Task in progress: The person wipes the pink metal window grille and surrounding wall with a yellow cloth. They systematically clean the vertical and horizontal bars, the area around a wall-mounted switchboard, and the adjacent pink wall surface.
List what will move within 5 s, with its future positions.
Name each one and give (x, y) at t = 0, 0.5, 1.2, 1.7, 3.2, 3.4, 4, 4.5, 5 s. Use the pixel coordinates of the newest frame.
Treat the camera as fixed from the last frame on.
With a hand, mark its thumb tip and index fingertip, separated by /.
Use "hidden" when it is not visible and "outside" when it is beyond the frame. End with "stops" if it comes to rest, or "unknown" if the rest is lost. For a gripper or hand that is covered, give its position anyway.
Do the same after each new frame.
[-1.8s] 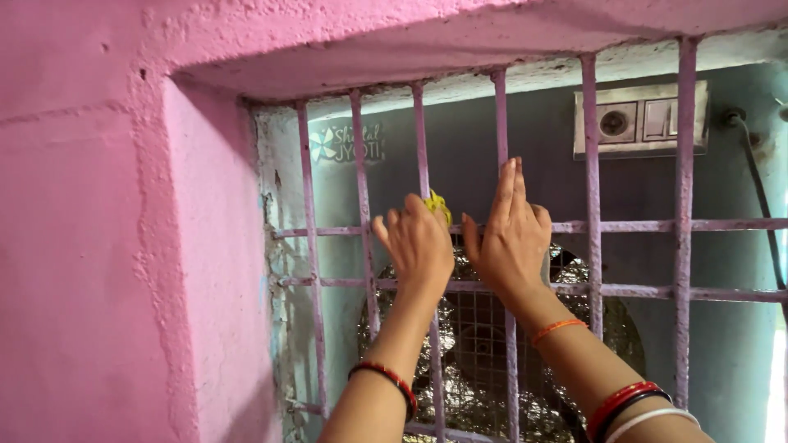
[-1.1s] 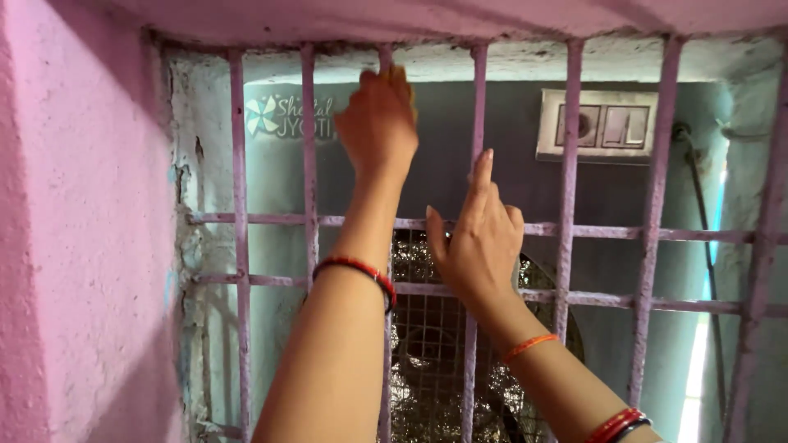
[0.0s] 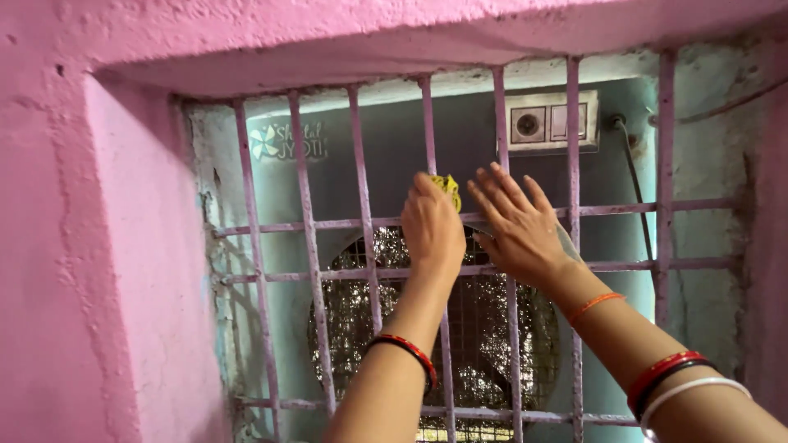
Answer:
yellow cloth: (446, 191) (444, 110) (445, 194) (446, 157) (443, 143) (447, 108) (446, 202) (444, 185) (437, 84)
left hand: (447, 182)/(431, 181) (443, 101)/(422, 110) (444, 181)/(434, 193) (444, 147)/(430, 159) (441, 135)/(428, 146) (439, 92)/(424, 107) (447, 195)/(435, 203) (444, 180)/(426, 185) (436, 81)/(419, 88)
right hand: (479, 235)/(472, 181) (480, 234)/(471, 185) (479, 242)/(480, 186) (482, 239)/(481, 187) (482, 232)/(491, 212) stops

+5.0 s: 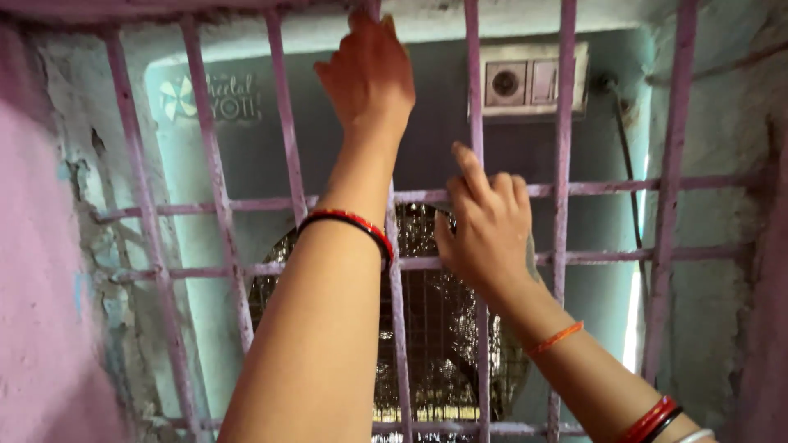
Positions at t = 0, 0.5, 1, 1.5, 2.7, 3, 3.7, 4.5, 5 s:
yellow cloth: (390, 27) (404, 153) (374, 202) (514, 197) (456, 127) (458, 164) (442, 105) (440, 151) (427, 74)
left hand: (389, 22)/(367, 32) (399, 139)/(385, 151) (381, 217)/(371, 199) (457, 166)/(521, 184) (393, 158)/(382, 164) (387, 163)/(380, 161) (388, 170)/(388, 172) stops
right hand: (448, 217)/(458, 191) (439, 229)/(453, 187) (436, 265)/(455, 190) (513, 194)/(518, 168) (463, 89)/(475, 106) (464, 153)/(478, 163) (459, 56)/(470, 82) (455, 119)/(473, 125) (450, 33)/(462, 48)

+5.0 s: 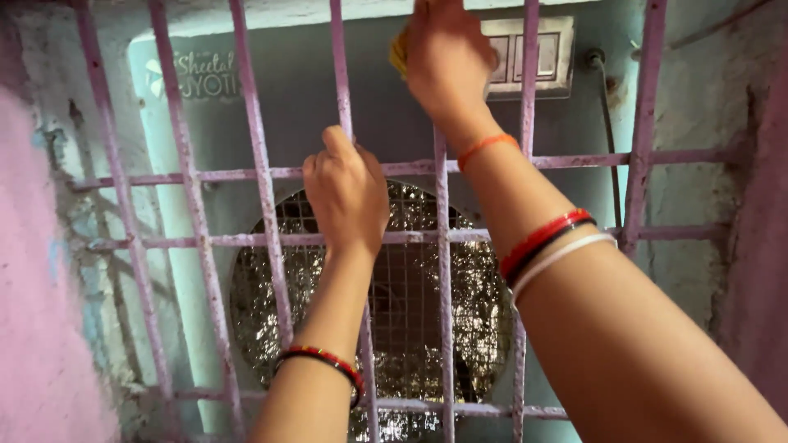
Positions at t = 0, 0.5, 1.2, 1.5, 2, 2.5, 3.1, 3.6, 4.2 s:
yellow cloth: (400, 52) (422, 141) (402, 64) (430, 140) hidden hidden (422, 137) (422, 134) (422, 130)
left hand: (352, 148)/(353, 152) (356, 148)/(350, 150) (349, 149)/(350, 152) (355, 146)/(349, 149) (354, 145)/(350, 147) (353, 145)/(351, 146) (354, 141)/(347, 140) (354, 144)/(352, 146) (384, 145)/(346, 101)
right hand: (421, 9)/(436, 25) (424, 132)/(443, 138) (419, 23)/(436, 37) (427, 141)/(444, 146) (431, 107)/(446, 107) unknown

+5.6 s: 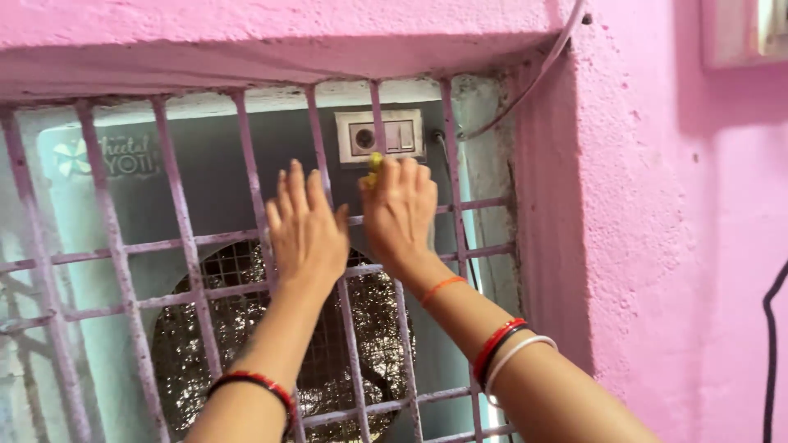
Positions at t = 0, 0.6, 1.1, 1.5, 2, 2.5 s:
yellow cloth: (372, 172) (379, 94) (384, 151) (379, 166) (377, 84) (390, 187)
left hand: (341, 207)/(306, 172) (343, 200)/(312, 157) (331, 202)/(314, 182) (328, 205)/(319, 196) (332, 206)/(326, 198) (346, 249)/(320, 215)
right hand: (360, 185)/(375, 167) (367, 115)/(381, 99) (375, 159)/(392, 155) (378, 171)/(393, 163) (369, 106)/(387, 87) (383, 200)/(401, 187)

